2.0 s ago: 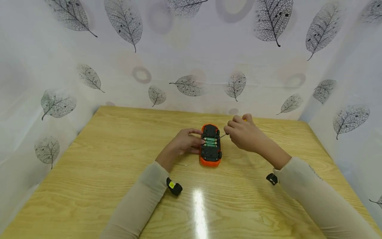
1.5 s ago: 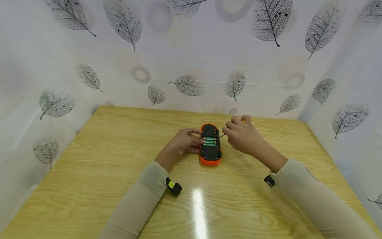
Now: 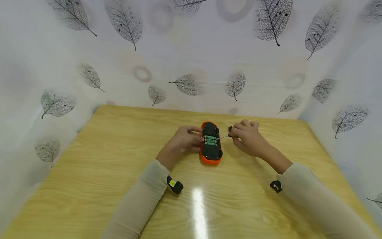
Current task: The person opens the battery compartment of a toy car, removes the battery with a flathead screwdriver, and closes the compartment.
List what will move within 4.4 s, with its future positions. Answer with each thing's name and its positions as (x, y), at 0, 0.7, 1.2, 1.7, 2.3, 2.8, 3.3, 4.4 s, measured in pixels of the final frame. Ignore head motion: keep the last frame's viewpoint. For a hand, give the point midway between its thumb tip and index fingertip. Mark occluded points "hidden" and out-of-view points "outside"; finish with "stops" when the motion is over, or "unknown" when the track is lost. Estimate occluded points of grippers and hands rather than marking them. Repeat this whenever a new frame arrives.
yellow-handled screwdriver: (229, 136) (223, 135) (221, 134) (219, 135) (225, 134) (224, 137) (230, 135) (225, 139)
right hand: (231, 137) (228, 133) (226, 133) (224, 132) (228, 134) (225, 139) (231, 137) (228, 137)

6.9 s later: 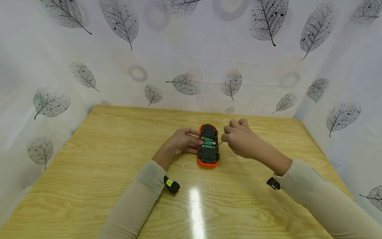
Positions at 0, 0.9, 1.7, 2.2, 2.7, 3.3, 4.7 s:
yellow-handled screwdriver: (222, 142) (228, 141) (230, 141) (226, 142) (228, 141) (235, 138) (255, 124)
right hand: (226, 140) (228, 143) (230, 144) (228, 143) (229, 143) (235, 140) (252, 124)

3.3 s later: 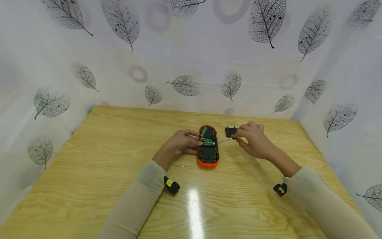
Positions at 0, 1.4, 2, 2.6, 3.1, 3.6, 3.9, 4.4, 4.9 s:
yellow-handled screwdriver: (235, 138) (253, 124) (261, 135) stops
right hand: (234, 140) (251, 125) (256, 128) (259, 132) (259, 132) (259, 131) (260, 128) (249, 125) (234, 123)

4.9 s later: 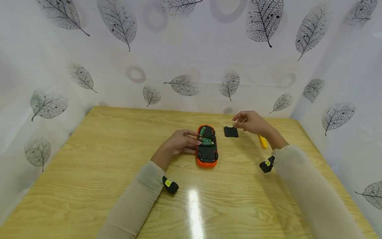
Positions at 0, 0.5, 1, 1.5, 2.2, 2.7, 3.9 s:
green AA battery: (202, 132) (202, 132) (202, 132) (202, 132) (203, 133) (206, 130) (235, 138)
right hand: (233, 123) (220, 124) (209, 127) (202, 130) (201, 134) (207, 130) (235, 139)

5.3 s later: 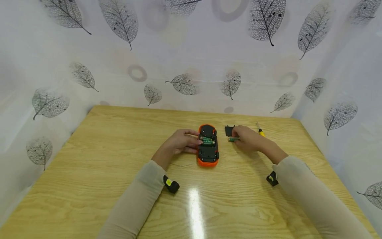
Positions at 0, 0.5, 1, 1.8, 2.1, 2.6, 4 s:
green AA battery: (207, 139) (207, 139) (207, 139) (207, 138) (206, 138) (205, 137) (223, 133)
right hand: (233, 140) (228, 135) (216, 135) (204, 140) (203, 140) (203, 139) (223, 135)

